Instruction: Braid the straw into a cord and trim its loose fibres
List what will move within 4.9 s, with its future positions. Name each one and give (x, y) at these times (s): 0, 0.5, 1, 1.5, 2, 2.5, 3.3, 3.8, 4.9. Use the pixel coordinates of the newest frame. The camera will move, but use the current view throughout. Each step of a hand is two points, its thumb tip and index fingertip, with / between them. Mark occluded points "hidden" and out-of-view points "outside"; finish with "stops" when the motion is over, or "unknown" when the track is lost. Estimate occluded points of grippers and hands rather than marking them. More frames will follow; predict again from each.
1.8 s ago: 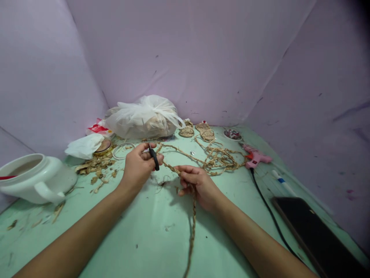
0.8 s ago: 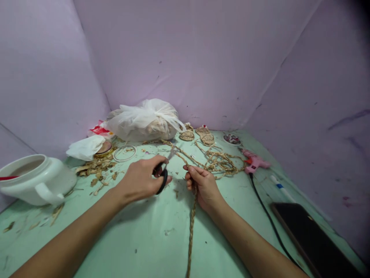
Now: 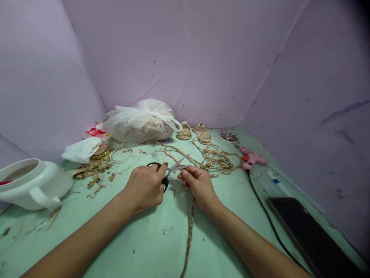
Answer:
black-handled scissors: (168, 172) (171, 173) (157, 160) (169, 172) (170, 174) (167, 169) (172, 171) (175, 173) (150, 160)
braided straw cord: (191, 181) (190, 182) (190, 181) (191, 178) (193, 178) (193, 180) (193, 182) (193, 183) (172, 195)
left hand: (161, 182)/(166, 166) (159, 187)/(168, 179) (161, 170)/(162, 162) (162, 182)/(167, 169) (163, 185)/(167, 170) (161, 179)/(166, 166) (166, 185)/(168, 166) (165, 189)/(170, 179) (159, 167)/(153, 159)
right hand: (181, 171)/(180, 176) (181, 172)/(177, 172) (183, 172)/(181, 171) (182, 169)/(181, 169) (184, 171)/(181, 172) (183, 169)/(183, 169) (182, 169)/(181, 172) (182, 170)/(181, 170) (162, 189)/(159, 195)

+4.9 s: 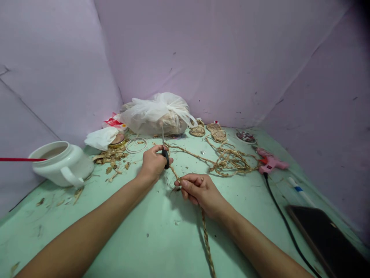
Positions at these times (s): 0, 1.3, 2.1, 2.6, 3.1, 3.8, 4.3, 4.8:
black-handled scissors: (165, 152) (164, 156) (162, 152) (168, 152) (180, 162) (183, 166) (183, 168) (179, 160)
braided straw cord: (186, 188) (188, 185) (187, 186) (188, 184) (203, 174) (205, 180) stops
left hand: (173, 159)/(167, 152) (174, 154)/(165, 149) (171, 152)/(163, 144) (176, 158)/(169, 147) (179, 173)/(181, 163) (177, 177)/(182, 159) (173, 178)/(181, 165) (174, 169)/(179, 164)
right hand: (178, 181)/(174, 186) (186, 178)/(177, 175) (181, 189)/(181, 180) (181, 181)/(183, 173) (197, 165)/(199, 162) (196, 168)/(195, 163) (196, 169)/(195, 166) (197, 169)/(196, 163)

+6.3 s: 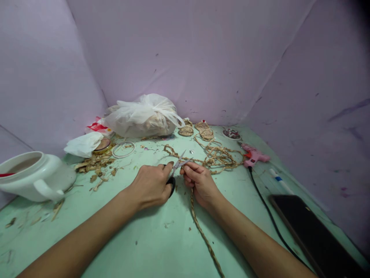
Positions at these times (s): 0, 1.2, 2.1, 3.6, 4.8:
black-handled scissors: (173, 171) (176, 171) (172, 169) (156, 156) (197, 213)
braided straw cord: (191, 181) (192, 179) (193, 181) (190, 178) (232, 152)
left hand: (169, 182)/(171, 172) (169, 182)/(171, 179) (165, 179)/(170, 165) (166, 161)/(162, 153) (205, 207)/(202, 198)
right hand: (183, 168)/(183, 170) (185, 166)/(184, 166) (184, 168)/(181, 165) (182, 169)/(181, 168) (239, 134)/(239, 135)

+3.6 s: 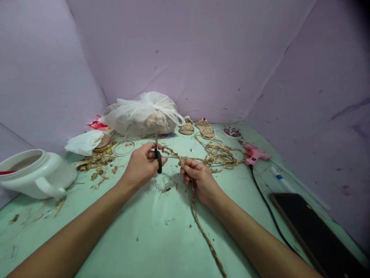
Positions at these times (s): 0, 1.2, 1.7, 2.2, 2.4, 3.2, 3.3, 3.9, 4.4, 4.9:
black-handled scissors: (157, 154) (198, 210) (144, 155) (104, 120) (126, 132) (175, 172) stops
braided straw cord: (191, 176) (233, 150) (231, 144) (213, 140) (195, 150) (199, 177) stops
left hand: (167, 159)/(163, 151) (206, 204)/(203, 195) (157, 158)/(152, 155) (115, 125)/(115, 120) (137, 137)/(133, 133) (172, 182)/(173, 166) stops
right hand: (183, 167)/(182, 166) (241, 132)/(241, 133) (236, 130)/(234, 132) (215, 140)/(215, 144) (194, 153)/(192, 155) (187, 166)/(184, 165) (187, 167)/(184, 165) (189, 168)/(185, 166) (188, 168)/(185, 166) (191, 168)/(189, 166)

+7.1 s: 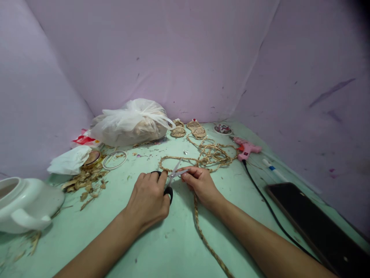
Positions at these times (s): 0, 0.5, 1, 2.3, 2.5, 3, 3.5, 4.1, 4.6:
black-handled scissors: (171, 178) (173, 177) (169, 177) (172, 177) (171, 178) (171, 177) (159, 165) (169, 174) (170, 172)
left hand: (165, 192)/(166, 177) (163, 191)/(168, 182) (164, 191)/(165, 172) (163, 190)/(166, 180) (164, 192)/(167, 179) (164, 191)/(165, 176) (155, 179)/(155, 170) (164, 185)/(166, 170) (166, 186)/(167, 165)

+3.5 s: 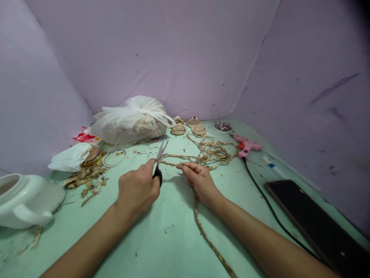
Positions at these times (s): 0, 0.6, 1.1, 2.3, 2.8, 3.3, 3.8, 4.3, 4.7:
black-handled scissors: (158, 162) (168, 171) (170, 169) (169, 169) (164, 166) (164, 167) (169, 173) stops
left hand: (155, 175)/(155, 167) (164, 182)/(166, 167) (166, 183)/(167, 163) (160, 184)/(164, 176) (160, 179)/(162, 168) (160, 181)/(162, 167) (164, 187)/(166, 169) stops
right hand: (182, 168)/(178, 168) (177, 176)/(174, 176) (182, 165)/(182, 168) (182, 170)/(178, 169) (186, 172)/(182, 168) (183, 166)/(182, 168) (182, 169)/(180, 169) (181, 171)/(178, 172) (181, 173)/(178, 173)

